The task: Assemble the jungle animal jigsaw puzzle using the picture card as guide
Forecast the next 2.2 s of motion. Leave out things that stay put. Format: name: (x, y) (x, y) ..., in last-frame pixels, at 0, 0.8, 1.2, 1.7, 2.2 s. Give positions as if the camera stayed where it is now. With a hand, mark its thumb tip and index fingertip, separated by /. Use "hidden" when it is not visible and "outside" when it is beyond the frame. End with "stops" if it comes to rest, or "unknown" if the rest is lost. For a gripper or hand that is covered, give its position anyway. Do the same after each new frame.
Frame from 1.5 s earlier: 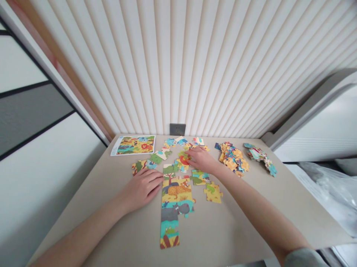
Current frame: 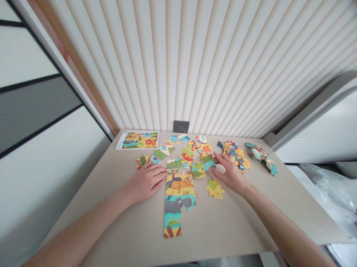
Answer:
teal and green puzzle piece: (208, 162) (195, 216) (192, 223) (194, 218) (196, 215)
right hand: (213, 168)/(212, 152) (205, 231)/(200, 207) (204, 239)/(196, 215) (205, 230)/(197, 208) (205, 227)/(199, 205)

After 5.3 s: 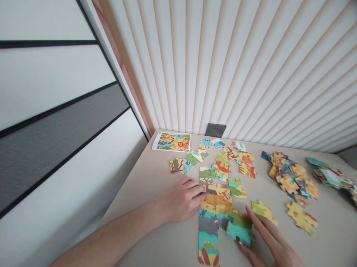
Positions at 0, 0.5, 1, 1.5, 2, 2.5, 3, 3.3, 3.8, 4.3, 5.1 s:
teal and green puzzle piece: (240, 228) (235, 211) (236, 216) (246, 217) (245, 221) (254, 242) (252, 244) (253, 245) (253, 245) (250, 249) (231, 255)
right hand: (246, 241)/(246, 209) (245, 227)/(245, 195) (248, 235)/(247, 202) (259, 236)/(255, 205) (252, 242)/(251, 213) (253, 257)/(256, 231) (256, 264)/(254, 228) (261, 266)/(254, 227) (263, 266)/(255, 227) outside/(251, 229) outside/(232, 243)

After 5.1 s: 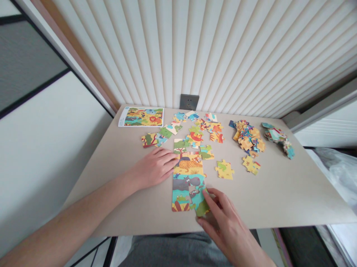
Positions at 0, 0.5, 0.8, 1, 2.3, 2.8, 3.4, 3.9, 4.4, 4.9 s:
green bush puzzle piece: (207, 152) (207, 152) (207, 152) (207, 152) (207, 152) (207, 152) (205, 150) (208, 147) (211, 145) (211, 139)
left hand: (175, 169)/(181, 162) (175, 169)/(181, 162) (175, 169)/(180, 162) (175, 169)/(180, 162) (184, 210)/(194, 198) (181, 204)/(190, 188) (187, 154)/(191, 145) (195, 147)/(199, 136) (194, 148)/(196, 135) (194, 143)/(198, 129)
right hand: (203, 218)/(201, 192) (199, 215)/(199, 195) (201, 215)/(199, 198) (203, 217)/(199, 200) (207, 216)/(200, 199) (217, 185)/(213, 168) (203, 158)/(202, 148) (210, 153)/(209, 140) (214, 150)/(212, 136) (220, 147)/(215, 142)

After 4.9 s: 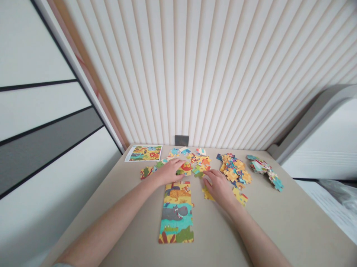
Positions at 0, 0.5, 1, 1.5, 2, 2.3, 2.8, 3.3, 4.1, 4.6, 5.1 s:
yellow puzzle piece with light green patch: (209, 193) (209, 190) (206, 178) (200, 174) (202, 175) (202, 175) (203, 175) (203, 176) (205, 182) (202, 181) (192, 183)
red lion puzzle piece: (186, 167) (183, 160) stops
left hand: (184, 175)/(187, 163) (181, 164)/(182, 154) (166, 193)/(173, 181) (167, 199)/(174, 185) (167, 201)/(172, 185) (166, 204)/(172, 189) (167, 200)/(171, 185) (159, 190)/(170, 184) (159, 189)/(169, 184) (161, 189)/(169, 184) (167, 197)/(172, 191)
right hand: (206, 179)/(202, 174) (208, 195)/(206, 177) (206, 181)/(206, 170) (202, 179)/(201, 170) (202, 179)/(202, 171) (203, 179)/(202, 171) (203, 179)/(203, 169) (204, 179)/(204, 168) (209, 191)/(208, 175) (209, 190)/(206, 174) (201, 195)/(196, 177)

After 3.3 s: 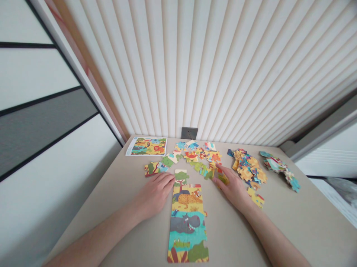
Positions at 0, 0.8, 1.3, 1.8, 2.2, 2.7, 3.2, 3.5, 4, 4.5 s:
yellow puzzle piece with light green patch: (221, 178) (223, 185) (221, 184) (211, 187) (210, 189) (210, 188) (210, 189) (211, 188) (211, 187) (213, 184)
left hand: (167, 190)/(178, 183) (167, 188)/(178, 182) (169, 188)/(178, 182) (177, 198)/(182, 191) (177, 199)/(182, 191) (177, 198)/(182, 191) (177, 199)/(181, 193) (177, 199)/(181, 194) (176, 199)/(181, 193) (155, 172)/(156, 161)
right hand: (216, 177)/(216, 165) (222, 191)/(220, 173) (222, 191)/(219, 173) (214, 196)/(209, 177) (213, 197)/(207, 178) (213, 197)/(207, 178) (213, 197)/(207, 178) (212, 197)/(207, 178) (213, 195)/(209, 176) (215, 193)/(211, 176)

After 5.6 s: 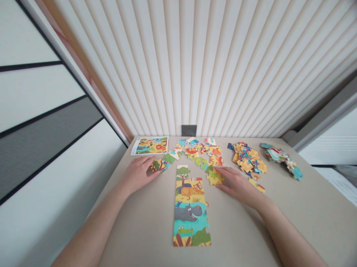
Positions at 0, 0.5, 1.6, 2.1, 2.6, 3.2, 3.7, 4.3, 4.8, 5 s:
dark green and red puzzle piece: (157, 165) (161, 169) (163, 165) (161, 167) (161, 167) (161, 167) (162, 169) (164, 171) (187, 192) (194, 190)
left hand: (159, 171)/(157, 158) (165, 174)/(164, 159) (173, 184)/(178, 177) (192, 222)/(195, 197) (188, 214)/(193, 190) (179, 194)/(183, 178) (163, 179)/(166, 160) (167, 178)/(167, 162) (193, 208)/(192, 180) (190, 206)/(190, 178)
right hand: (219, 184)/(214, 168) (219, 183)/(215, 166) (215, 175)/(212, 167) (214, 174)/(211, 164) (214, 175)/(211, 165) (215, 177)/(211, 166) (214, 177)/(210, 168) (214, 178)/(209, 170) (194, 208)/(187, 191) (203, 198)/(195, 183)

